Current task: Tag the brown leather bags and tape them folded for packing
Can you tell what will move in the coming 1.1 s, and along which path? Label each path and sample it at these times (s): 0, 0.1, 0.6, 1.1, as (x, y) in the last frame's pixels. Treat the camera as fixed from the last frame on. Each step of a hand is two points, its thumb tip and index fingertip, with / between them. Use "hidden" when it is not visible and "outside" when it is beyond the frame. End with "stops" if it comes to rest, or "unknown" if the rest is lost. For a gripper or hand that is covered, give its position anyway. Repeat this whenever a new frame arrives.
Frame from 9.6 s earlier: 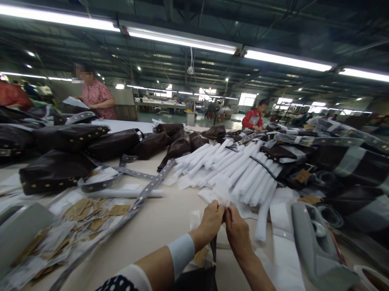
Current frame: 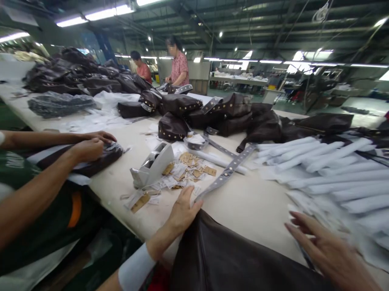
brown leather bag with studded strap: (234, 263) (233, 252) (216, 235) (209, 220)
left hand: (200, 200)/(196, 188) (203, 197)/(201, 190) (207, 194)/(204, 199) (202, 201)/(211, 195)

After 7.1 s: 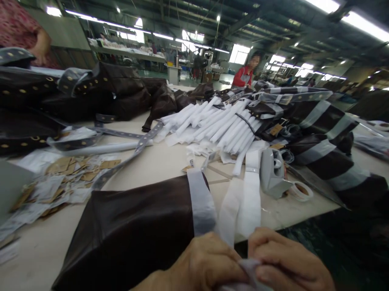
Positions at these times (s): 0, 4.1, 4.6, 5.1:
translucent white paper strip: (246, 276) hidden (145, 177) (151, 167)
translucent white paper strip: (250, 276) hidden (148, 177) (155, 176)

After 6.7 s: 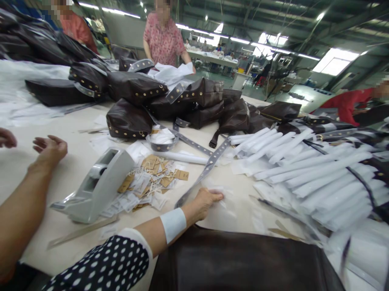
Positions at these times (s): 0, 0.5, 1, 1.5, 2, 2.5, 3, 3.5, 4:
brown leather bag with studded strap: (243, 262) (243, 262) (243, 262) (243, 262) (243, 262) (246, 279) (248, 288) (268, 278) (257, 261)
translucent white paper strip: (218, 210) (223, 196) (226, 197) (216, 198) (206, 181) (206, 188) (206, 188) outside outside
translucent white paper strip: (224, 214) (228, 200) (231, 201) (233, 201) (239, 193) (242, 200) (242, 200) hidden hidden
left hand: (228, 196)/(224, 196) (231, 194)/(228, 194) (233, 201)/(230, 200) (214, 195)/(214, 189) (200, 180)/(196, 157) outside outside (263, 253)/(254, 262) (253, 239)/(242, 243)

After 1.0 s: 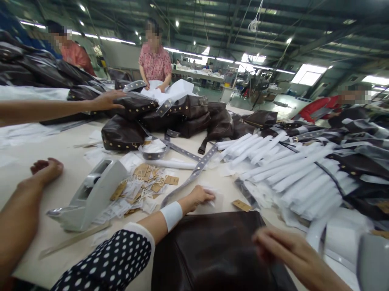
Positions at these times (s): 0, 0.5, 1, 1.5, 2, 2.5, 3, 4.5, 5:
brown leather bag with studded strap: (213, 252) (213, 252) (213, 252) (218, 261) (218, 252) (224, 229) (218, 222) (216, 249) (211, 251)
translucent white paper strip: (211, 196) (203, 199) (193, 184) (193, 191) (193, 191) outside outside outside outside
translucent white paper strip: (215, 200) (217, 200) (224, 193) (225, 198) (225, 198) hidden hidden hidden outside
left hand: (217, 199)/(215, 198) (201, 196)/(201, 191) (188, 183)/(184, 163) outside/(223, 267) (229, 287)/(223, 282) (231, 233)/(220, 236) (224, 222)/(211, 223) (214, 277)/(210, 280) outside/(210, 249)

